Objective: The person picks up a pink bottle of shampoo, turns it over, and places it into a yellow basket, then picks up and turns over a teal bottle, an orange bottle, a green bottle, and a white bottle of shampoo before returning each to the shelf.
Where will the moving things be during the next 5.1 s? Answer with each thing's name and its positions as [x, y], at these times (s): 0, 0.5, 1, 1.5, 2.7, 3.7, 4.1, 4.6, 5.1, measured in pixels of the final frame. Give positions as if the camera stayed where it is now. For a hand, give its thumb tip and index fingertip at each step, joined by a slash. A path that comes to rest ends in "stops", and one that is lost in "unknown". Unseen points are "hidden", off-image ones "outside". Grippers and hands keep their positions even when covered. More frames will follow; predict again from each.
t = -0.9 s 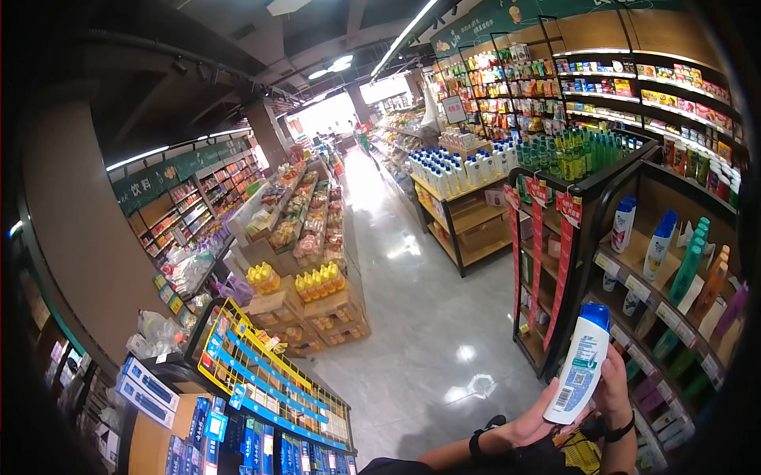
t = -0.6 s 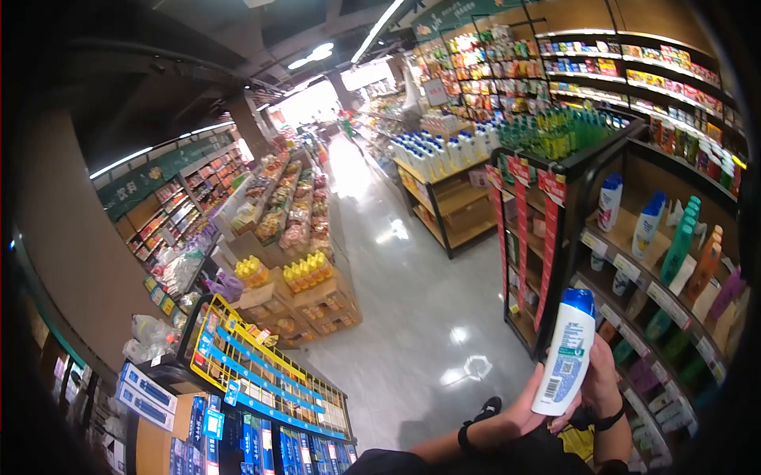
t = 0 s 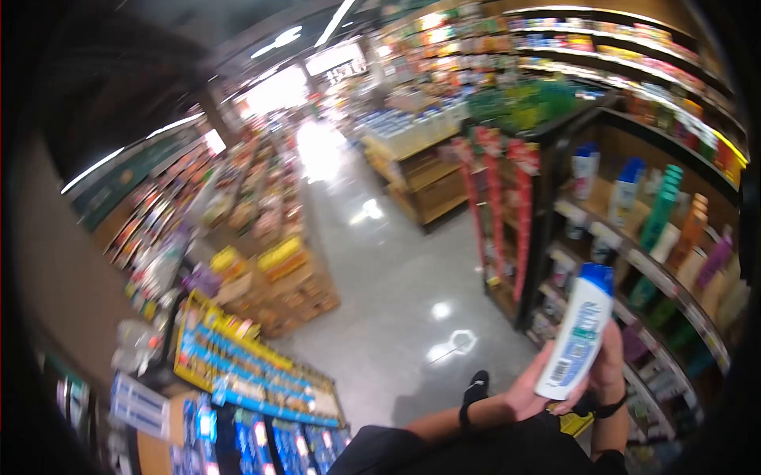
white shampoo bottle with blue cap and green leaf label: [578, 332] [458, 345] [575, 310] [604, 360] [579, 348] [578, 344] [582, 343] [594, 340] [603, 357]
left hand: [546, 341]/[588, 371] [426, 380]/[480, 374] [574, 349]/[582, 326] [580, 342]/[624, 388] [556, 327]/[598, 387] [573, 324]/[610, 358] [580, 323]/[615, 356] [586, 312]/[629, 353] [603, 336]/[615, 378]
right hand: [608, 327]/[580, 307] [487, 309]/[455, 316] [593, 284]/[558, 282] [629, 321]/[607, 312] [611, 308]/[589, 307] [584, 312]/[564, 322] [587, 311]/[564, 316] [601, 305]/[580, 312] [623, 320]/[601, 317]

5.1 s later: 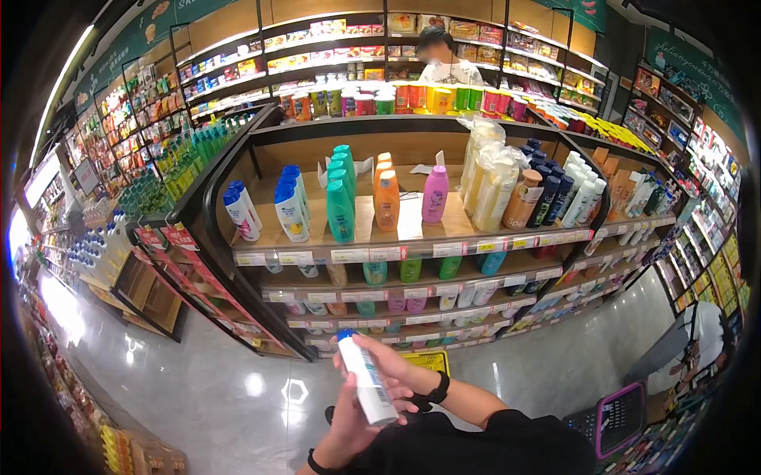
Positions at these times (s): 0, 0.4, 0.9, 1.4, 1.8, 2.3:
white shampoo bottle with blue cap and green leaf label: [365, 379] [381, 365] [349, 352] [297, 340] [287, 312] [292, 302]
left hand: [342, 372]/[398, 382] [385, 389]/[391, 378] [365, 385]/[354, 356] [297, 357]/[300, 348] [282, 325]/[286, 320] [283, 316]/[294, 308]
right hand: [355, 335]/[332, 347] [384, 323]/[356, 334] [354, 335]/[344, 333] [299, 332]/[301, 336] [284, 306]/[289, 309] [287, 294]/[293, 293]

